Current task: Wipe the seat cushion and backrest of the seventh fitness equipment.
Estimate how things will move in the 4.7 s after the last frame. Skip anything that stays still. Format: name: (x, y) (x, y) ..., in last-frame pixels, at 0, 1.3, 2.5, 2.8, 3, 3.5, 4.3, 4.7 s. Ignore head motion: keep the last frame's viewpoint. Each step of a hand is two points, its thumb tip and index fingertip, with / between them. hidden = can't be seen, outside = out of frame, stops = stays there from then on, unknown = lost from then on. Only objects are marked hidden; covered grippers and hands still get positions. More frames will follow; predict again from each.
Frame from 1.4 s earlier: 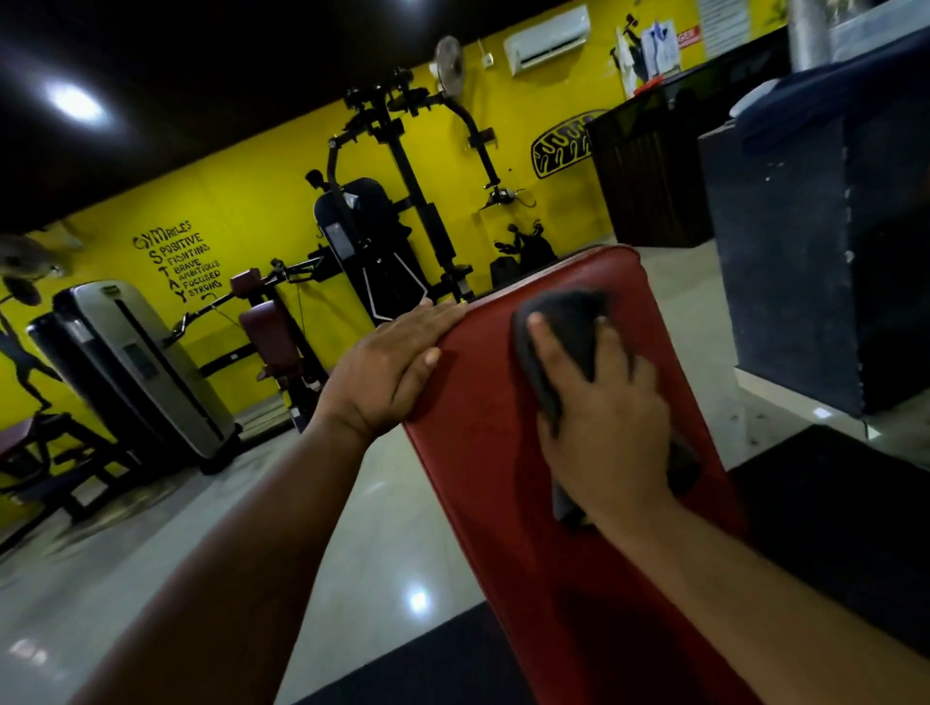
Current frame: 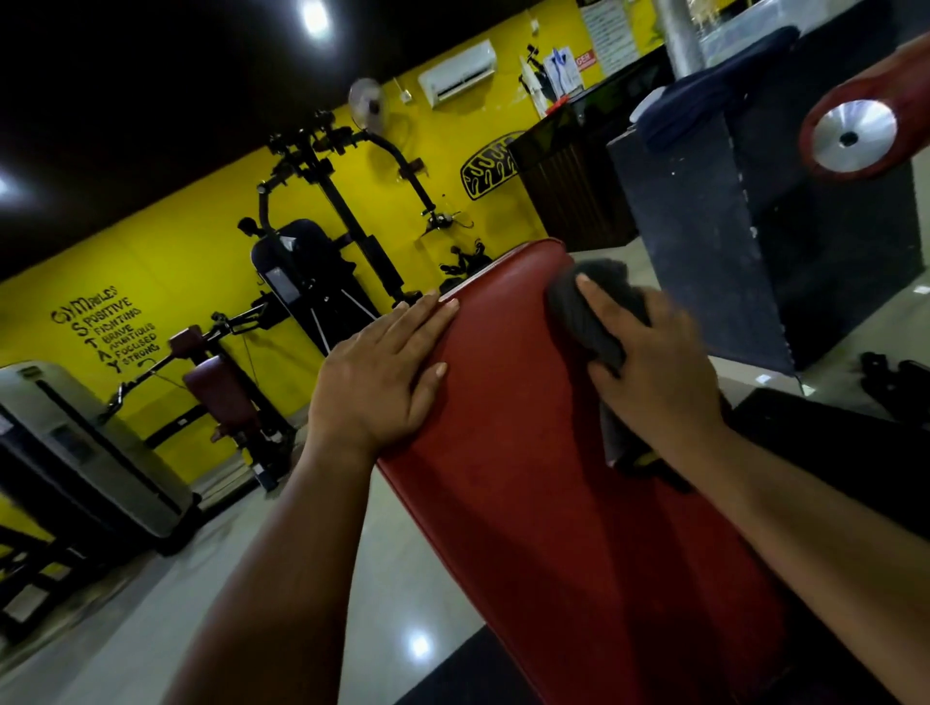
dark gray cleaning cloth: (599, 320) (592, 383) (459, 534) (488, 555) (512, 541) (690, 434) (504, 590) (562, 602)
left hand: (438, 357)/(442, 299) (442, 388)/(446, 333) (494, 397)/(548, 354) (536, 426)/(572, 375) (538, 428)/(570, 372) (539, 422)/(563, 370) (539, 418)/(551, 366) (545, 441)/(556, 379)
right hand: (588, 368)/(587, 281) (618, 438)/(568, 378) (436, 617)/(442, 566) (478, 623)/(463, 563) (536, 587)/(491, 569) (688, 485)/(659, 396) outside/(464, 613) (592, 662)/(531, 633)

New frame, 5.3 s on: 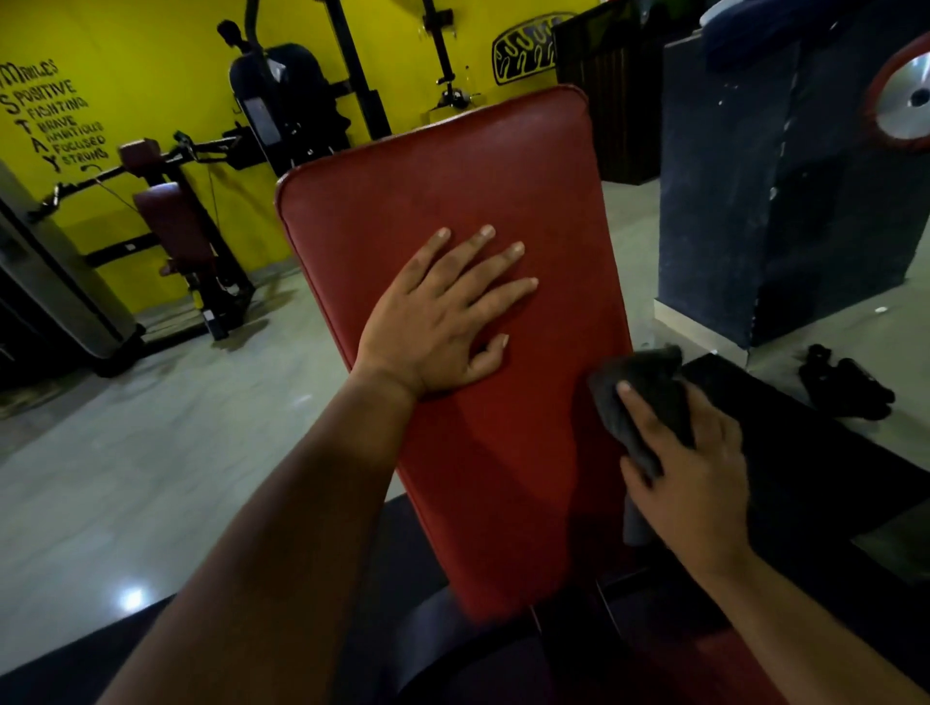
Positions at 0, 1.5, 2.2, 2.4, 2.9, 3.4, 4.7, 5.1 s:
dark gray cleaning cloth: (647, 407) (550, 472) (590, 498) (472, 531) (541, 531) (671, 481) (691, 513) (531, 605)
left hand: (503, 322)/(523, 264) (504, 372)/(532, 314) (512, 387)/(533, 333) stops
right hand: (626, 462)/(627, 384) (579, 516)/(534, 471) (548, 536)/(588, 458) (446, 622)/(437, 523) (580, 570)/(520, 542) (669, 539)/(648, 468) (696, 558)/(671, 499) outside/(501, 594)

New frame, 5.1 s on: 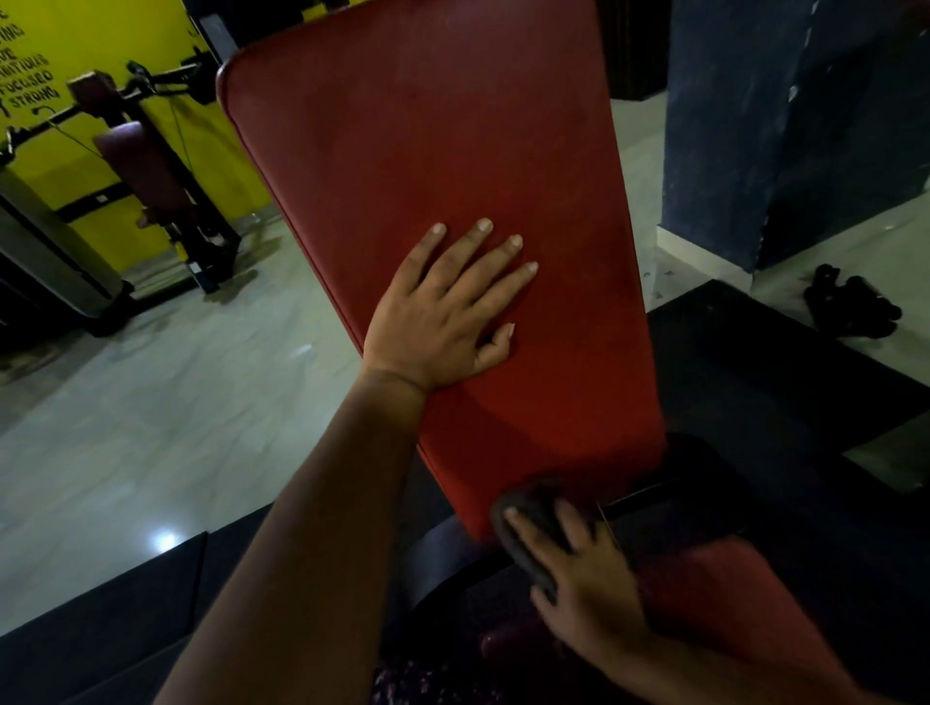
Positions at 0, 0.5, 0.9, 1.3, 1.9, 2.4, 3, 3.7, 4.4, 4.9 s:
dark gray cleaning cloth: (533, 526) (564, 518) (533, 564) (601, 519) (619, 506) (671, 528) (666, 484) (636, 328) (622, 259) (636, 199)
left hand: (508, 309)/(522, 250) (508, 312)/(523, 251) (507, 313)/(522, 252) (509, 310)/(522, 250) (508, 311)/(523, 251) (509, 313)/(523, 251) (510, 315)/(529, 247) (502, 244)/(517, 173) (442, 237)/(441, 154) (443, 173)/(423, 64)
right hand: (528, 621)/(503, 517) (621, 595)/(545, 538) (570, 649)/(510, 596) (650, 590)/(589, 538) (659, 566)/(605, 518) (676, 501)/(666, 480) (659, 424)/(645, 414) (638, 281)/(625, 262) (620, 206)/(645, 142) (608, 161)/(633, 83)

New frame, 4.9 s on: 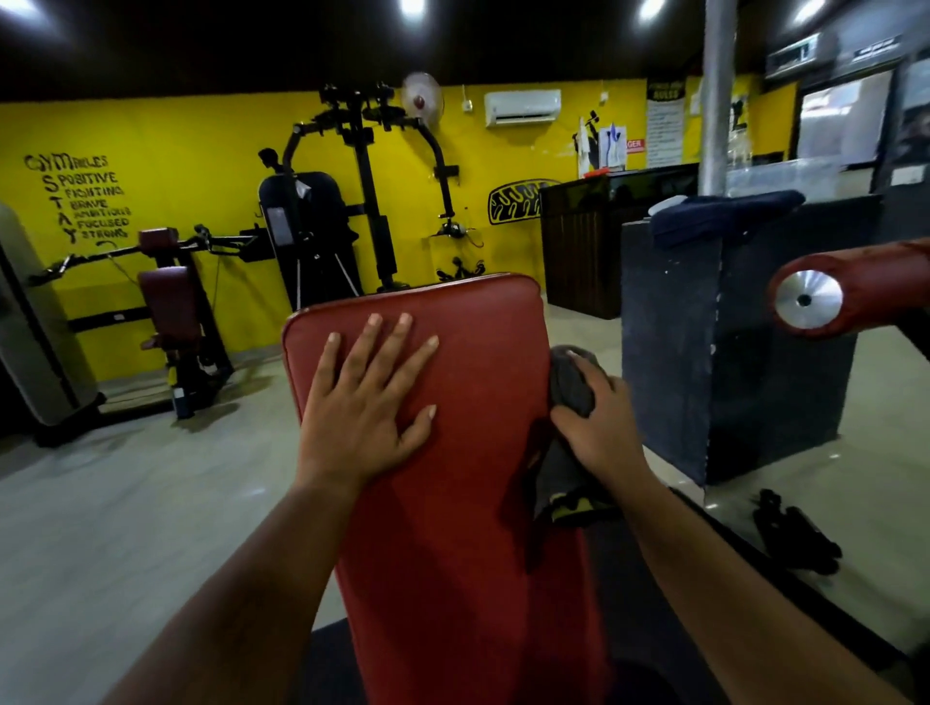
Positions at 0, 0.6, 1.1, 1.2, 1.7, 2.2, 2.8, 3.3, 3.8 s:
dark gray cleaning cloth: (571, 436) (561, 380) (546, 333) (532, 310) (460, 290) (380, 303) (347, 301) (329, 305) (333, 330)
left hand: (426, 400)/(425, 333) (425, 400)/(422, 333) (424, 401)/(422, 334) (424, 401)/(421, 335) (417, 420)/(416, 359) (412, 475)/(401, 417) (406, 481)/(313, 440) (394, 529)/(313, 491) (457, 686)/(425, 603)
right hand: (550, 407)/(570, 357) (552, 336)/(545, 295) (535, 281)/(536, 243) (510, 276)/(510, 229) (458, 306)/(418, 254) (357, 317)/(303, 272) (331, 311)/(272, 278) (307, 311)/(262, 276) (301, 319)/(270, 276)

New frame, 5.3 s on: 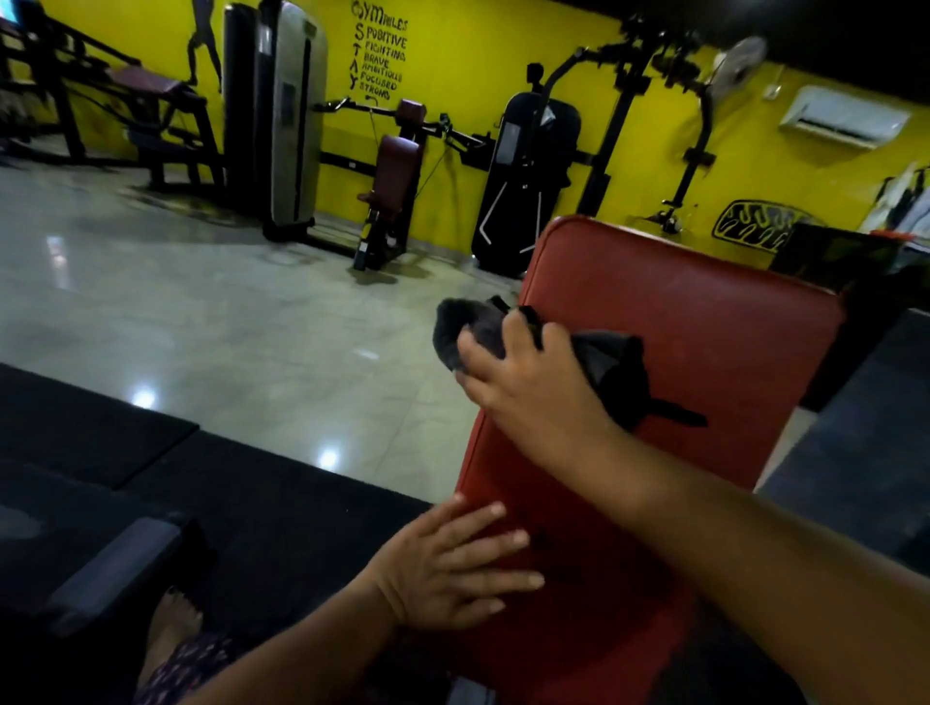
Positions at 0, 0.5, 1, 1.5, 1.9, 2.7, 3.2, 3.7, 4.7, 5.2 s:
dark gray cleaning cloth: (545, 356) (524, 438) (490, 498) (459, 499) (457, 523) (464, 522) (460, 559) (436, 606) (434, 623) (438, 589)
left hand: (504, 567)/(543, 535) (605, 286)/(654, 248) (618, 320)/(658, 273) (616, 321)/(656, 273) (604, 344)/(642, 294) (589, 424)/(627, 360) (568, 446)/(595, 383) (568, 446)/(593, 383) (570, 468)/(591, 384) (563, 427)/(594, 381)
right hand: (498, 363)/(474, 339) (481, 444)/(446, 396) (456, 512)/(438, 463) (426, 539)/(422, 479) (431, 536)/(425, 508) (426, 547)/(420, 503) (417, 582)/(406, 549) (394, 644)/(390, 610) (418, 680)/(410, 630) (417, 636)/(404, 599)

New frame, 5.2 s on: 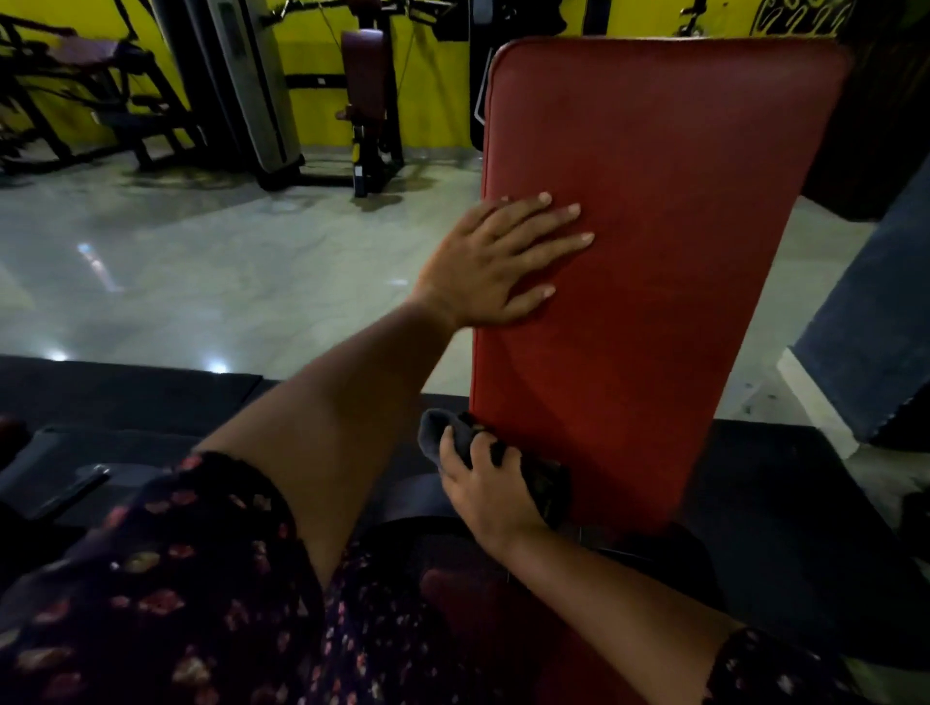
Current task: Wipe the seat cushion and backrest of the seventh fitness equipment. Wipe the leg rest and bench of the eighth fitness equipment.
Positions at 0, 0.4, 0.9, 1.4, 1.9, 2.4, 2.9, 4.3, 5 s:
dark gray cleaning cloth: (480, 451) (452, 418) (495, 464) (475, 415) (781, 431) outside hidden hidden hidden
left hand: (555, 279)/(579, 225) (539, 266)/(581, 228) (521, 292)/(575, 271) (467, 274)/(538, 249) (573, 217)/(658, 174) outside unknown
right hand: (468, 488)/(453, 464) (443, 418)/(426, 398) (439, 459)/(445, 454) (482, 452)/(468, 400) (803, 489)/(825, 356) outside unknown

